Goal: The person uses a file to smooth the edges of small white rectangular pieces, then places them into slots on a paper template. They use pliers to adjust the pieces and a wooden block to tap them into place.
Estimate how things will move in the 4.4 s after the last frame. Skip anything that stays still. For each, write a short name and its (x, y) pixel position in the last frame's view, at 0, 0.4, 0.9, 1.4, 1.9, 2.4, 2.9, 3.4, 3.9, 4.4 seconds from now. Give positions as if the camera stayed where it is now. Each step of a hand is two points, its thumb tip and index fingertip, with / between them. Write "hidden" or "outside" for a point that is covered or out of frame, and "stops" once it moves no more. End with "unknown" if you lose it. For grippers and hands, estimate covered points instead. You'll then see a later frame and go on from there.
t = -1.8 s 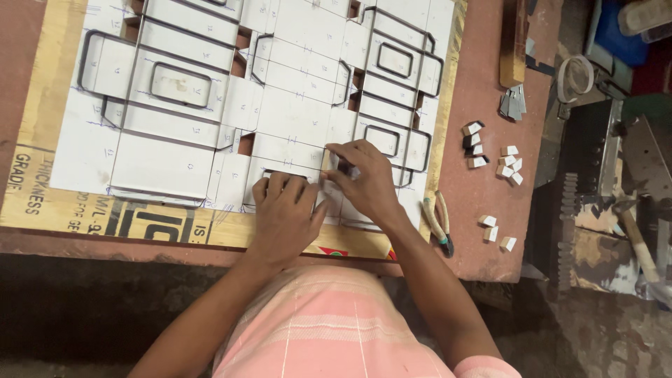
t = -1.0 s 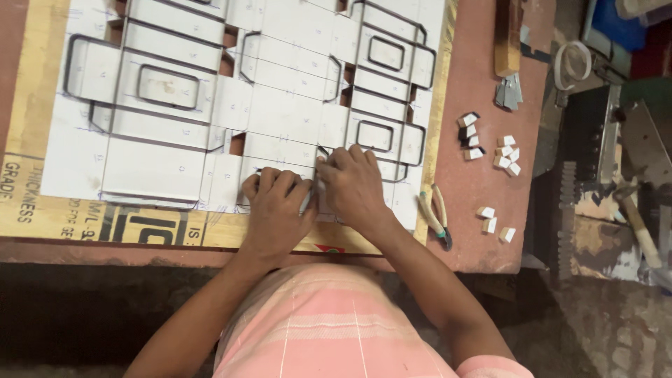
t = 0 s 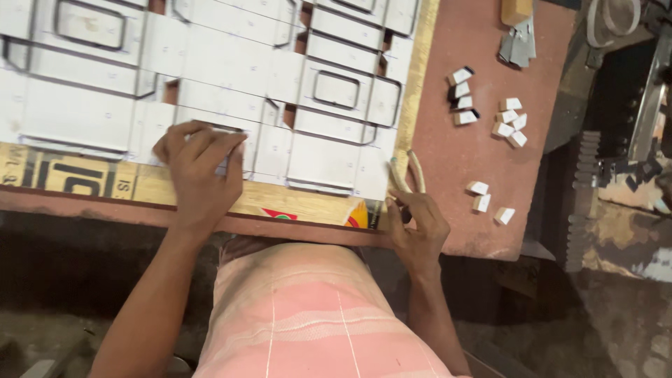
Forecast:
pliers with cream handles: (407, 181) (407, 181) (407, 181) (407, 181) (407, 181) (407, 181) (407, 181) (407, 181) (396, 186) (229, 36)
small white-topped piece: (465, 118) (465, 118) (426, 167) (290, 211) (238, 200) (239, 192) (241, 185) (241, 177) stops
small dark metal strip: (475, 112) (475, 112) (433, 158) (280, 209) (107, 132) (136, 79) (148, 84) (104, 82) (118, 160) (72, 128)
left hand: (241, 152)/(245, 142) (253, 189)/(242, 180) (268, 194)/(255, 178) (272, 214)/(275, 196) (112, 131)/(105, 119) (122, 81)/(123, 77) (132, 84)/(129, 86) (94, 80)/(86, 79) (103, 154)/(99, 155) (57, 124)/(52, 126)
right hand: (392, 199)/(398, 190) (456, 154)/(484, 133) (411, 173)/(436, 146) (287, 228)/(289, 190) (237, 213)/(237, 185) (239, 208)/(239, 179) (235, 205)/(234, 173) (390, 194)/(405, 164) (367, 192)/(403, 163) (241, 22)/outside

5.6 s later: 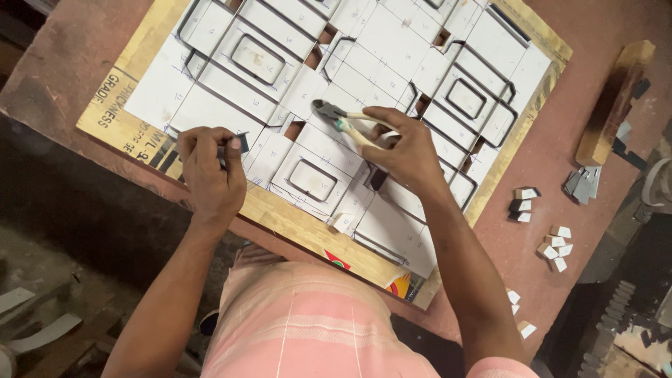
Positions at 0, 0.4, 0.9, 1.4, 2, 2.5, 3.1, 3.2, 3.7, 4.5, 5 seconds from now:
pliers with cream handles: (352, 124) (463, 194) (480, 270) (482, 274) (309, 244) (280, 205) (281, 210) (300, 221) (475, 270) (489, 257) (499, 232)
small white-topped piece: (342, 223) (342, 223) (342, 223) (342, 223) (342, 223) hidden hidden hidden hidden (295, 129) (297, 129)
small dark metal strip: (242, 143) (300, 125) (303, 132) (299, 131) (295, 123) (292, 125) (288, 128) (290, 124) hidden hidden hidden
left hand: (237, 139)/(233, 139) (290, 128)/(292, 122) (293, 128)/(291, 131) (289, 125)/(289, 127) (286, 114)/(285, 119) (282, 120)/(282, 125) (279, 120)/(278, 124) (284, 123)/(284, 119) (337, 231)/(337, 218) (299, 138)/(288, 125) (293, 134)/(287, 137)
right hand: (364, 154)/(368, 113) (452, 224)/(479, 194) (467, 287)/(493, 275) (473, 287)/(488, 279) (315, 274)/(314, 235) (311, 240)/(283, 197) (317, 238)/(292, 205) (330, 245)/(310, 216) (458, 294)/(478, 270) (495, 256)/(511, 253) (512, 215)/(525, 223)

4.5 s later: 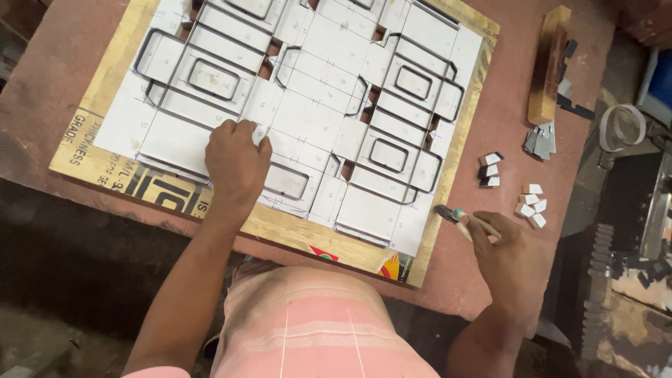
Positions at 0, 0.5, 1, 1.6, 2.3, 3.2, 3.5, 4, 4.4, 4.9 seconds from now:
pliers with cream handles: (464, 220) (468, 194) (463, 187) (327, 145) (194, 132) (213, 135) (187, 149) (210, 135) (218, 132) (343, 148)
small white-topped piece: (258, 133) (260, 134) (262, 134) hidden hidden (246, 138) stops
left hand: (265, 142)/(252, 132) (259, 140)/(254, 144) (265, 143)/(250, 147) (260, 144)/(241, 126) (145, 133)/(118, 118) (145, 134)/(129, 129) (146, 135)/(130, 128) (146, 137)/(130, 133) (143, 136)/(127, 132) (131, 129)/(116, 124)
right hand: (468, 217)/(482, 211) (476, 176)/(489, 181) (468, 171)/(484, 170) (345, 118)/(365, 116) (205, 122)/(225, 126) (237, 119)/(259, 116) (190, 149)/(206, 148) (231, 125)/(254, 111) (237, 122)/(251, 104) (324, 158)/(339, 152)

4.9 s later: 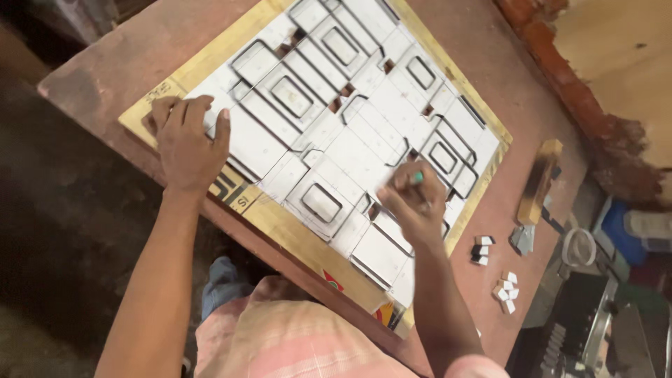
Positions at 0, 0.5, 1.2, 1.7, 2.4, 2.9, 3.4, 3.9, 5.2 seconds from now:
pliers with cream handles: (414, 187) (398, 220) (359, 124) (323, 115) (384, 148) (432, 280) (433, 297) stops
small white-topped piece: (482, 260) (482, 260) (482, 260) (482, 260) (482, 260) (482, 260) (482, 257) (374, 290) (379, 206)
small dark metal strip: hidden hidden hidden hidden hidden hidden (478, 255) (372, 285) (375, 200)
left hand: (224, 115)/(211, 106) (231, 123)/(216, 107) (222, 109)/(214, 96) (232, 118)/(226, 104) (227, 120)/(218, 113) (227, 123)/(221, 121) (253, 181)/(252, 166) (367, 296)/(369, 273) (312, 204)/(314, 184)
right hand: (386, 191)/(401, 189) (408, 197)/(432, 199) (352, 94)/(367, 110) (328, 92)/(350, 100) (353, 130)/(373, 140) (424, 272)/(442, 269) (476, 253)/(507, 250) (371, 312)/(383, 271) (370, 209)/(370, 207)

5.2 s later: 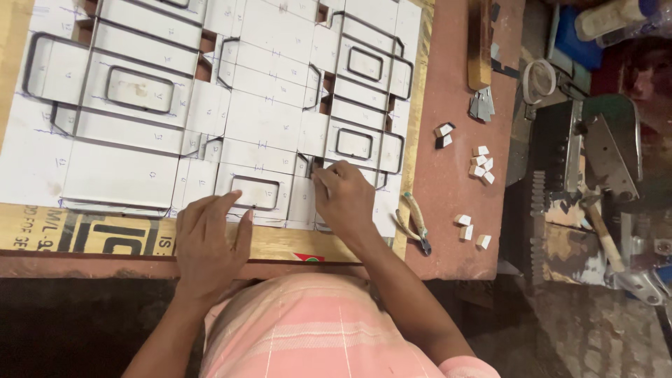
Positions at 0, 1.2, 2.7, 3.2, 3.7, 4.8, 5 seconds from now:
long wooden block: (479, 41) (479, 41) (479, 41) (479, 41) (479, 41) (500, 32) (537, 54)
left hand: (248, 211)/(236, 192) (314, 173)/(322, 162) (279, 209)/(279, 188) (278, 209)/(274, 190) (311, 181)/(322, 140) (322, 178)/(328, 157) (319, 177)/(327, 157)
right hand: (317, 176)/(315, 174) (348, 194)/(351, 169) (313, 175)/(320, 152) (314, 184)/(314, 158) (334, 178)/(328, 136) (495, 30)/(496, 32) (562, 48)/(541, 38)

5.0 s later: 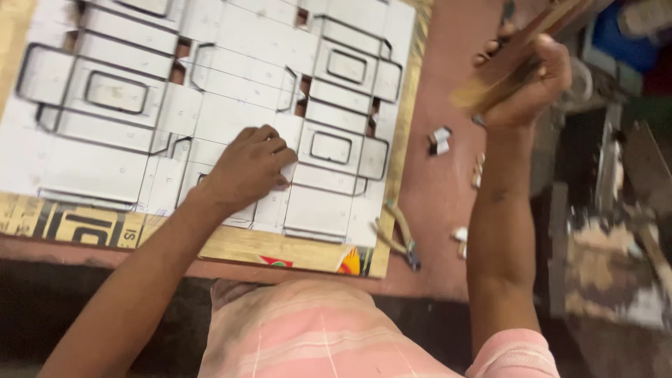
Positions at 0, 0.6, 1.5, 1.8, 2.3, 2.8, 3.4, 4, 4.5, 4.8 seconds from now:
long wooden block: (525, 55) (341, 215) (291, 217) (291, 221) (309, 173) (309, 141) (286, 147) (283, 146) (299, 145) (326, 205)
small white-topped piece: hidden hidden (297, 176) (297, 175) hidden hidden hidden (284, 168) stops
left hand: (282, 183)/(289, 162) (287, 177)/(289, 163) (286, 177)/(286, 159) (288, 183)/(288, 168) (234, 194)/(248, 162) (160, 209)/(163, 187) (161, 207)/(160, 186) (163, 207)/(162, 188) stops
right hand: (550, 46)/(527, 36) (339, 209)/(349, 201) (283, 208)/(304, 199) (286, 207)/(307, 198) (305, 163)/(319, 159) (303, 147)/(318, 136) (291, 150)/(313, 137) (284, 146)/(304, 140) (289, 145)/(307, 141) (287, 164)/(310, 157)

